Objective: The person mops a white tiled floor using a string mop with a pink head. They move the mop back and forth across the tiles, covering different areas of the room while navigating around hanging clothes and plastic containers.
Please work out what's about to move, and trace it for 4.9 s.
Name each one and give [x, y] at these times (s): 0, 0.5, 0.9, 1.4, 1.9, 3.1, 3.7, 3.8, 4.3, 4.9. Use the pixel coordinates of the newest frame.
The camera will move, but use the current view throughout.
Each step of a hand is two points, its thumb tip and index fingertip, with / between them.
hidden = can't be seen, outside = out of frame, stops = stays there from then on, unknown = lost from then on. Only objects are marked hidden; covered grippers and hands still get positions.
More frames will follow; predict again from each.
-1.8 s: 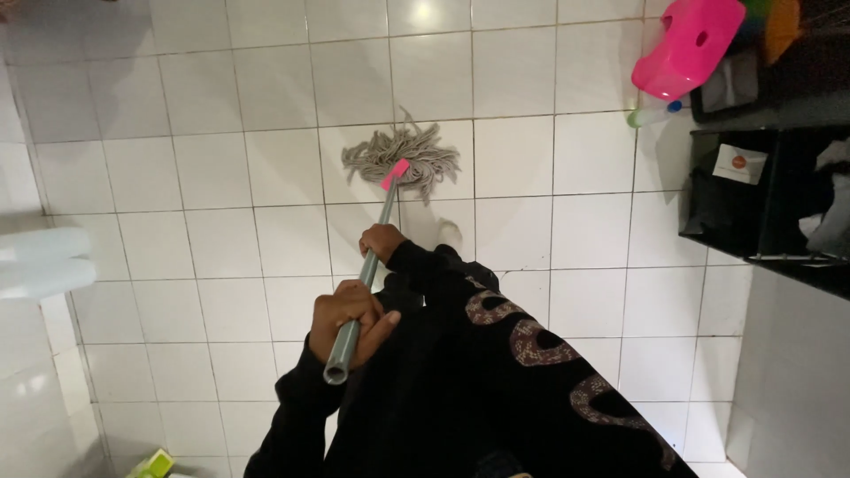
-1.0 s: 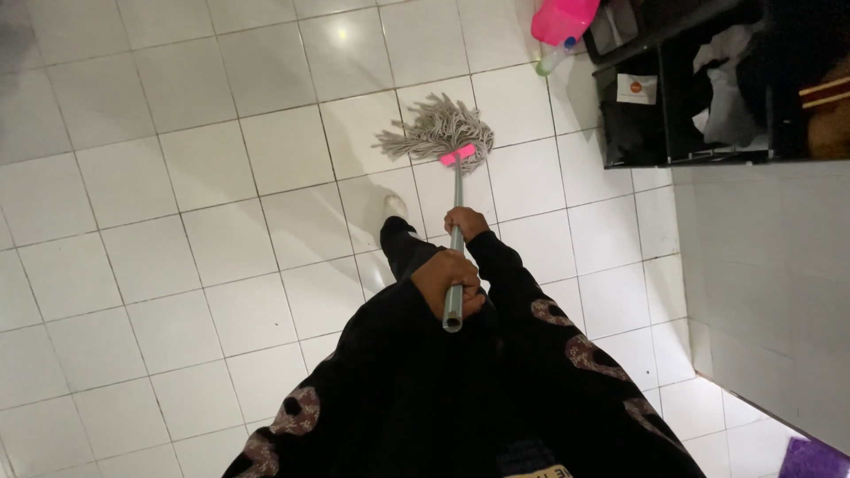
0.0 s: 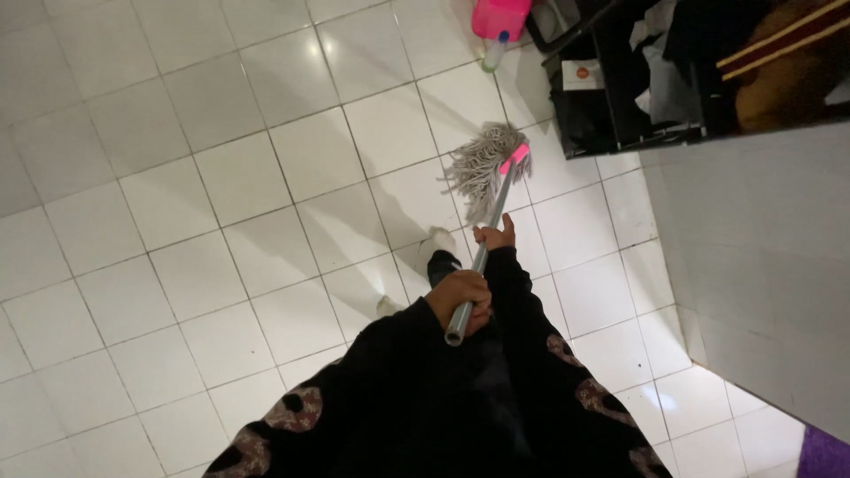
string mop with pink head and grey handle: [511, 170] [458, 125] [415, 141] [549, 234] [501, 195] [369, 156] [440, 121] [409, 127] [91, 214] [63, 171]
left hand: [493, 313]/[471, 317] [462, 247]/[439, 258] [466, 255]/[430, 270] [534, 364]/[517, 347] [444, 310]/[425, 300] [461, 267]/[433, 275] [420, 261]/[399, 267] [377, 268]/[352, 271] [126, 342]/[89, 355] [91, 267]/[67, 285]
right hand: [480, 232]/[505, 216] [419, 206]/[435, 189] [408, 208]/[426, 195] [532, 285]/[528, 288] [469, 236]/[489, 227] [420, 205]/[414, 214] [427, 209]/[429, 205] [396, 215]/[398, 213] [163, 270]/[167, 274] [166, 217]/[172, 221]

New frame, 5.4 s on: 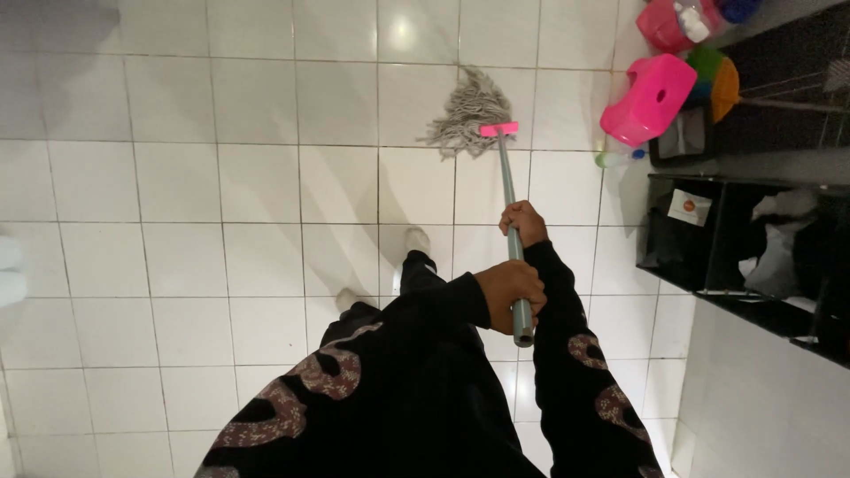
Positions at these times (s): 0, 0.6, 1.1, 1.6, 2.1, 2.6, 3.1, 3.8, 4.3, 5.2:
string mop with pink head and grey handle: [502, 141] [527, 170] [284, 156] outside [195, 184] [291, 173] outside outside [222, 196] outside
left hand: [539, 321]/[521, 316] [471, 300]/[464, 295] [215, 313]/[187, 334] [21, 343]/outside [205, 375]/[200, 368] [215, 314]/[204, 309] outside outside [86, 342]/[56, 340] outside
right hand: [506, 217]/[504, 213] [486, 235]/[482, 225] [282, 229]/[282, 229] [94, 265]/[99, 272] [282, 248]/[284, 253] [318, 226]/[312, 220] [56, 230]/[49, 234] [93, 250]/[95, 258] [277, 247]/[273, 248] outside

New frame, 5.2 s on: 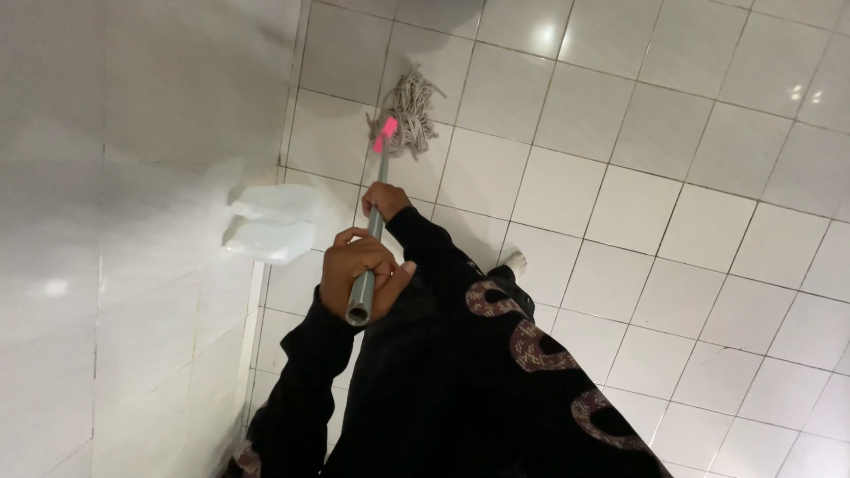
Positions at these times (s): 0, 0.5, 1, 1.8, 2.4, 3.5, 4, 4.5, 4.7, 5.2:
string mop with pink head and grey handle: [385, 146] [486, 163] [459, 141] [487, 152] [424, 123] [419, 79] [268, 69] [431, 139] [501, 170] [406, 112]
left hand: [411, 268]/[374, 293] [509, 317]/[474, 327] [444, 288]/[419, 299] [423, 279]/[391, 285] [461, 289]/[434, 300] [349, 179]/[307, 188] [289, 203]/[255, 211] [411, 251]/[374, 252] [411, 238]/[377, 237] [298, 193]/[257, 223]
right hand: [363, 203]/[364, 218] [474, 222]/[468, 228] [424, 200]/[422, 211] [426, 206]/[424, 219] [415, 205]/[412, 213] [356, 160]/[345, 156] [292, 161]/[285, 172] [445, 205]/[435, 212] [477, 206]/[468, 215] [325, 180]/[325, 195]

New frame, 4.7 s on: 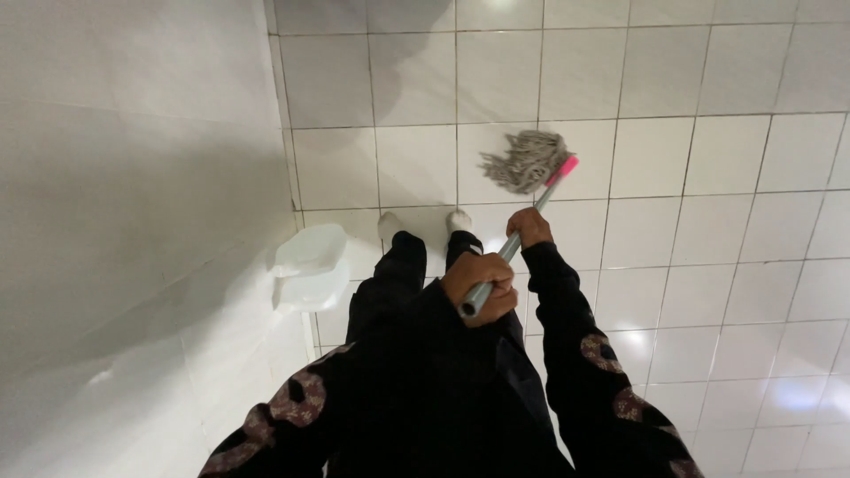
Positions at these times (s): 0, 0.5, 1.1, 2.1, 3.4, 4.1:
string mop with pink head and grey handle: [555, 181] [450, 152] [411, 184] [619, 270] outside [695, 211]
left hand: [516, 292]/[486, 303] [418, 296]/[399, 344] [518, 321]/[499, 348] [648, 433]/[627, 459] outside/[849, 394] [742, 375]/[731, 412]
right hand: [520, 208]/[513, 218] [368, 226]/[373, 242] [405, 236]/[401, 243] [543, 291]/[532, 286] [718, 267]/[734, 243] [580, 271]/[566, 267]

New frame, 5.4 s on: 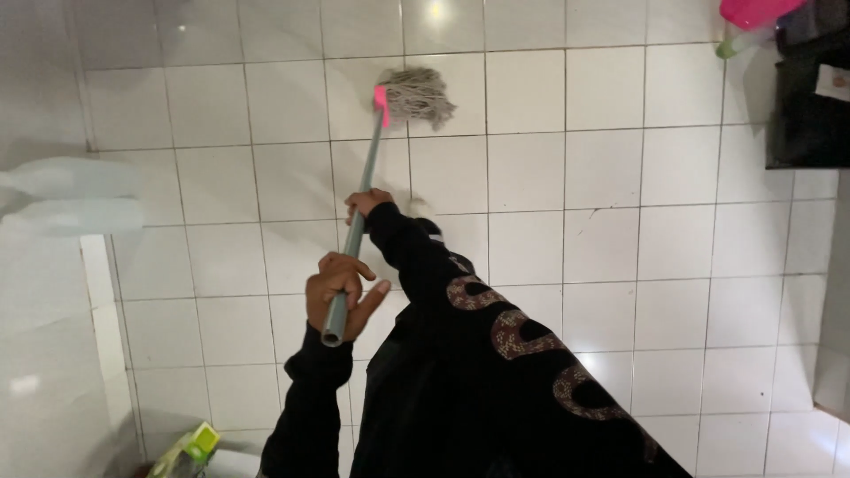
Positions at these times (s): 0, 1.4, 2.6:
string mop with pink head and grey handle: [380, 117] [766, 101] outside
left hand: [387, 281]/[350, 308] [719, 151]/[681, 163] [664, 95]/[637, 96]
right hand: [345, 200]/[354, 195] [647, 155]/[642, 165] [519, 123]/[523, 132]

